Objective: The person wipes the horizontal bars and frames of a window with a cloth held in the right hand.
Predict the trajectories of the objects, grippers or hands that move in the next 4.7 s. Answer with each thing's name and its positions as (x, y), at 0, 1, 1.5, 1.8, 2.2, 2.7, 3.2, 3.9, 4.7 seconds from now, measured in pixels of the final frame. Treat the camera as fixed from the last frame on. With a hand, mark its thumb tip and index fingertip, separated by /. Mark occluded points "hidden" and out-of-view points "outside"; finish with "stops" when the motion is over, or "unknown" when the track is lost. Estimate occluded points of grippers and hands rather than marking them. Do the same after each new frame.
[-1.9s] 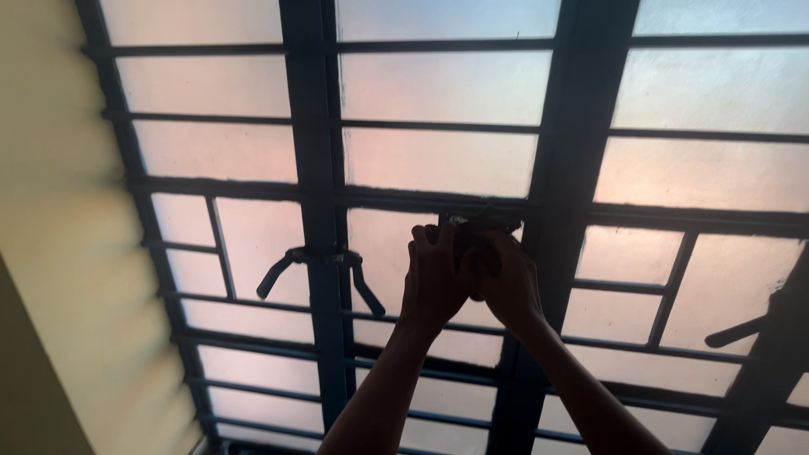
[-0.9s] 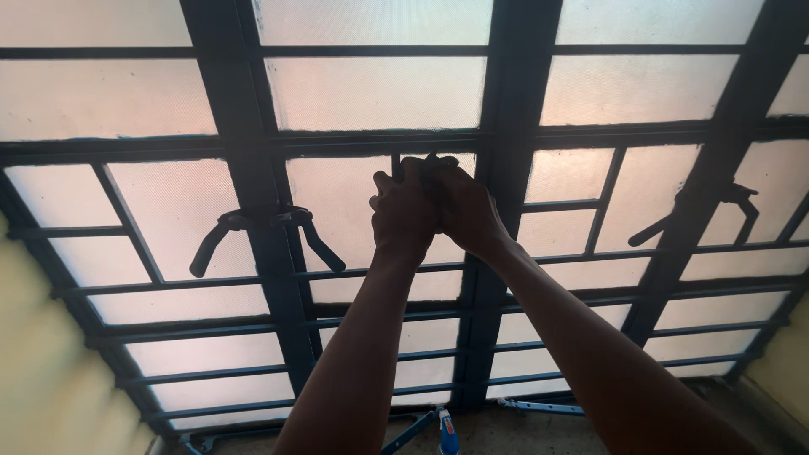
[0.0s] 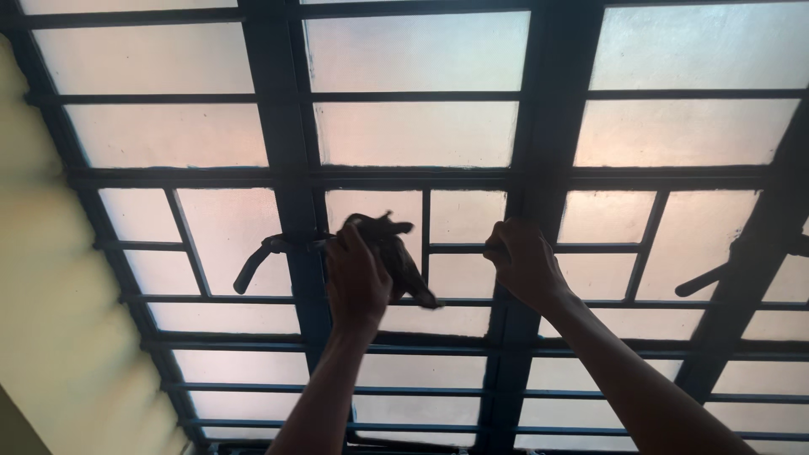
dark cleaning cloth: (389, 254) (364, 227) (352, 222) (360, 218) (356, 224) (374, 234) (394, 244) (397, 248) (410, 251)
left hand: (373, 245)/(349, 225) (361, 238)/(334, 195) (336, 220)/(317, 194) (360, 242)/(341, 208) (343, 209)/(322, 196) (361, 241)/(351, 210) (395, 259)/(379, 230) (391, 270)/(384, 231) (405, 277)/(396, 246)

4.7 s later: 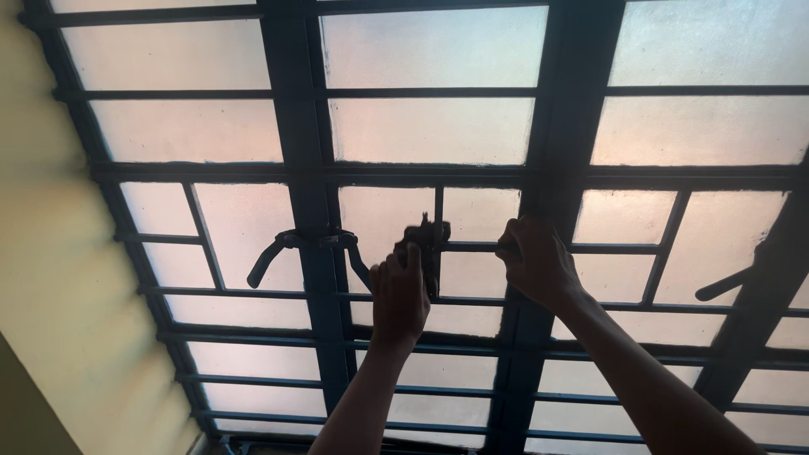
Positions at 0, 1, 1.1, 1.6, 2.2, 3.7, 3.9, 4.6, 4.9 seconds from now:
dark cleaning cloth: (425, 249) (410, 265) (408, 265) (354, 222) (390, 274) (375, 278) (361, 260) (377, 276) (367, 262)
left hand: (420, 275)/(412, 244) (397, 293)/(391, 265) (395, 294)/(387, 264) (333, 235)/(313, 207) (376, 298)/(372, 262) (389, 289)/(345, 288) (368, 260)/(335, 267) (381, 280)/(353, 270) (367, 262)/(337, 259)

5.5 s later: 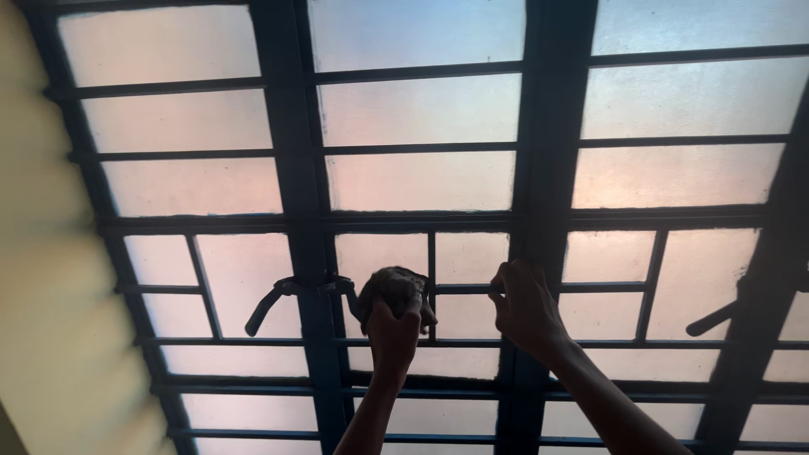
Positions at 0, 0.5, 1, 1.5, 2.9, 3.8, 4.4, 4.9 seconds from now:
dark cleaning cloth: (396, 293) (408, 302) (404, 274) (381, 259) (412, 304) (407, 282) (440, 276) (468, 255)
left hand: (416, 300)/(394, 288) (417, 323)/(408, 309) (403, 299)/(387, 260) (379, 273)/(351, 250) (404, 317)/(401, 306) (413, 301)/(402, 289) (414, 298)/(413, 287) (351, 288)/(334, 266)
right hand: (491, 295)/(495, 286) (492, 296)/(496, 287) (492, 295)/(495, 285) (492, 293)/(496, 284) (494, 295)/(496, 284) (430, 335)/(435, 288) (448, 309)/(451, 291) (449, 303)/(450, 275)

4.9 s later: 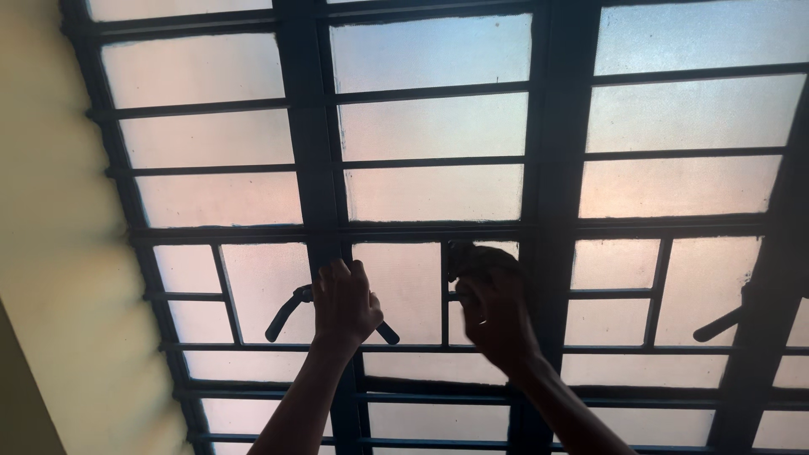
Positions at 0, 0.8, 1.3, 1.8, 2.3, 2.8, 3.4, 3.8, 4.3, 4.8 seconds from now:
dark cleaning cloth: (480, 264) (476, 268) (490, 274) (492, 274) (479, 269) (467, 269) (473, 267) (496, 270) (475, 270) (465, 272)
left hand: (368, 296)/(352, 275) (350, 308)/(338, 286) (348, 311)/(338, 284) (348, 317)/(336, 279) (353, 324)/(339, 282) (348, 320)/(340, 283) (351, 323)/(338, 281) (348, 323)/(336, 280) (359, 322)/(336, 277) (361, 321)/(337, 277)
right hand: (462, 310)/(464, 284) (469, 300)/(467, 265) (492, 303)/(489, 271) (492, 300)/(490, 270) (475, 294)/(476, 266) (462, 283)/(460, 265) (466, 285)/(467, 265) (505, 293)/(499, 270) (475, 292)/(472, 268) (466, 288)/(460, 271)

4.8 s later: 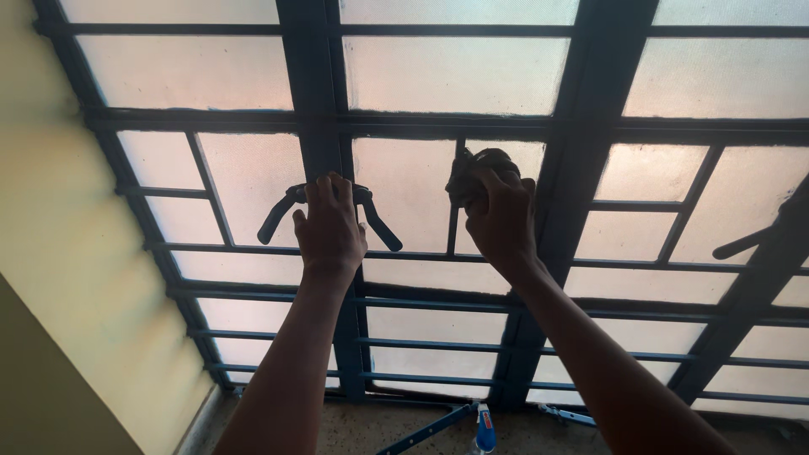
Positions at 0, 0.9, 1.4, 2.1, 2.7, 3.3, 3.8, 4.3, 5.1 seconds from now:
dark cleaning cloth: (480, 176) (504, 181) (483, 180) (478, 177) (494, 179) (516, 180) (516, 178) (521, 195) (486, 233)
left hand: (362, 226)/(334, 175) (347, 232)/(331, 177) (377, 221)/(371, 187) (391, 228)/(372, 187) (392, 226)/(387, 201) (391, 224)/(383, 210) (393, 225)/(384, 209) (464, 208)/(445, 201) (444, 240)/(443, 247)
right hand: (479, 194)/(475, 174) (508, 204)/(511, 172) (477, 210)/(475, 178) (465, 214)/(470, 180) (491, 211)/(491, 181) (525, 207)/(522, 181) (522, 205)/(523, 177) (511, 209)/(516, 194) (492, 252)/(490, 228)

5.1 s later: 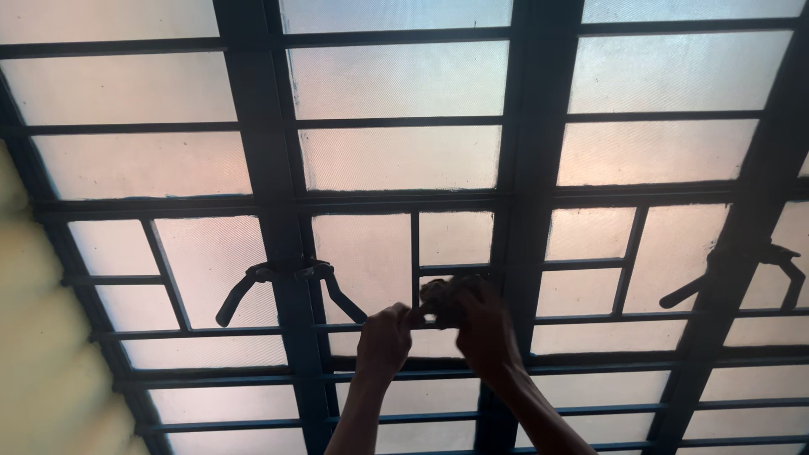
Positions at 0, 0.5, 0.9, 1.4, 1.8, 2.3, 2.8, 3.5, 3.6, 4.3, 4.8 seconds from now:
dark cleaning cloth: (450, 300) (437, 299) (478, 297) (450, 300) (432, 295) (473, 303) (450, 299) (443, 308) (441, 307) (463, 308) (519, 303)
left hand: (410, 309)/(411, 315) (405, 313)/(410, 318) (415, 315)/(414, 316) (411, 312)/(409, 325) (411, 326)/(407, 322) (417, 336)/(408, 327) (414, 341)/(407, 331) (424, 356)/(408, 316) (422, 357)/(407, 319) (420, 362)/(408, 320) (416, 367)/(405, 325)
right hand: (458, 318)/(453, 295) (430, 318)/(434, 289) (473, 310)/(489, 282) (463, 317)/(459, 293) (428, 316)/(437, 284) (483, 326)/(479, 292) (459, 315)/(458, 286) (455, 312)/(442, 290) (453, 320)/(444, 293) (449, 340)/(454, 300) (514, 309)/(508, 307)

